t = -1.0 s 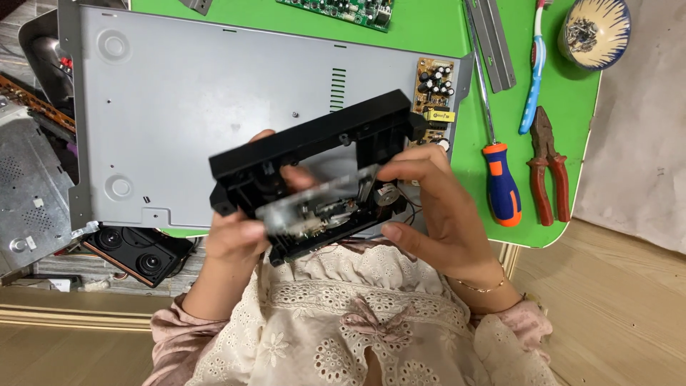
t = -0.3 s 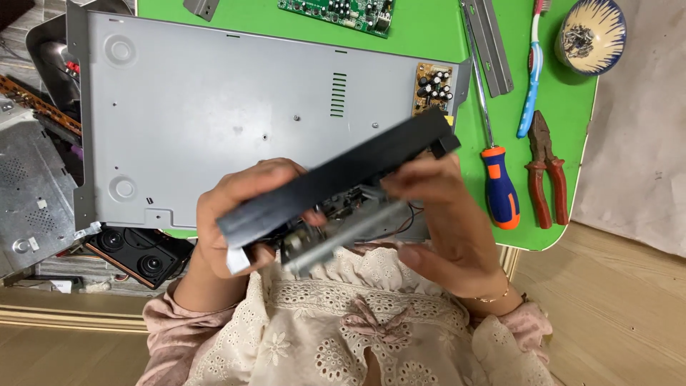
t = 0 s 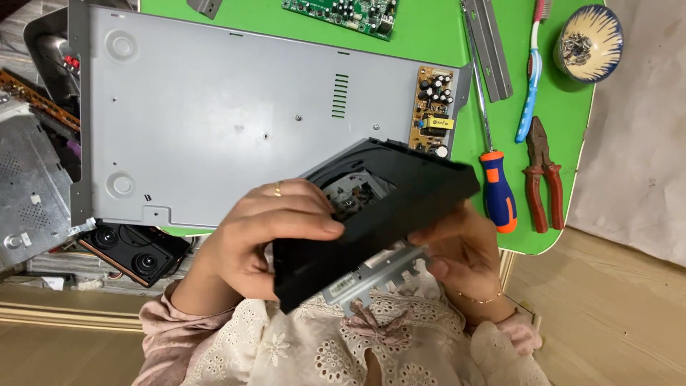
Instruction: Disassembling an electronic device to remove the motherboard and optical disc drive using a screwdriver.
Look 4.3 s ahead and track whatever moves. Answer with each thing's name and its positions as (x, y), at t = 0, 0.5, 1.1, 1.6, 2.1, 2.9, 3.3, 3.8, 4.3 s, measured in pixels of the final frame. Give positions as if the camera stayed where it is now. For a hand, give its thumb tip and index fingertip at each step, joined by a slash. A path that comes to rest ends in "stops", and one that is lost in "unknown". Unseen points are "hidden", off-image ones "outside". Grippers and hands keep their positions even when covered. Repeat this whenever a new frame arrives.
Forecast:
black optical disc drive: (370, 220) (367, 219) (346, 203) (324, 166) (316, 155) stops
blue and orange screwdriver: (492, 163) (492, 163) (492, 163) (492, 163) (492, 163) (492, 163) (492, 163) (490, 159) (576, 184)
gray metal bracket strip: (488, 49) (488, 49) (488, 49) (488, 49) (488, 49) (488, 49) (488, 49) (488, 49) (481, 70)
left hand: (315, 284)/(331, 229) (311, 285)/(314, 204) (305, 271)/(334, 268) (265, 211)/(285, 171) (272, 183)/(274, 142) (312, 193)/(317, 174) (311, 179)/(313, 156) (311, 159)/(314, 151) (267, 162)/(272, 139)
right hand: (430, 272)/(420, 244) (421, 267)/(415, 253) (478, 202)/(470, 184) (408, 225)/(405, 202) (486, 184)/(496, 170) (482, 211)/(512, 181) (482, 210)/(512, 180) (482, 210)/(512, 180) (627, 242)/(661, 232)

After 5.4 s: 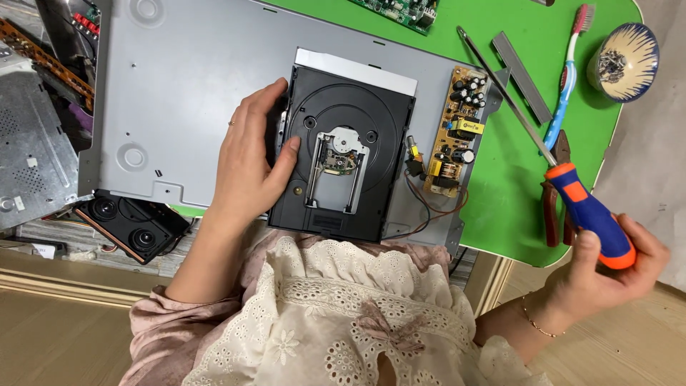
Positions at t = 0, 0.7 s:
left hand: (295, 143)/(281, 85) (294, 145)/(307, 128)

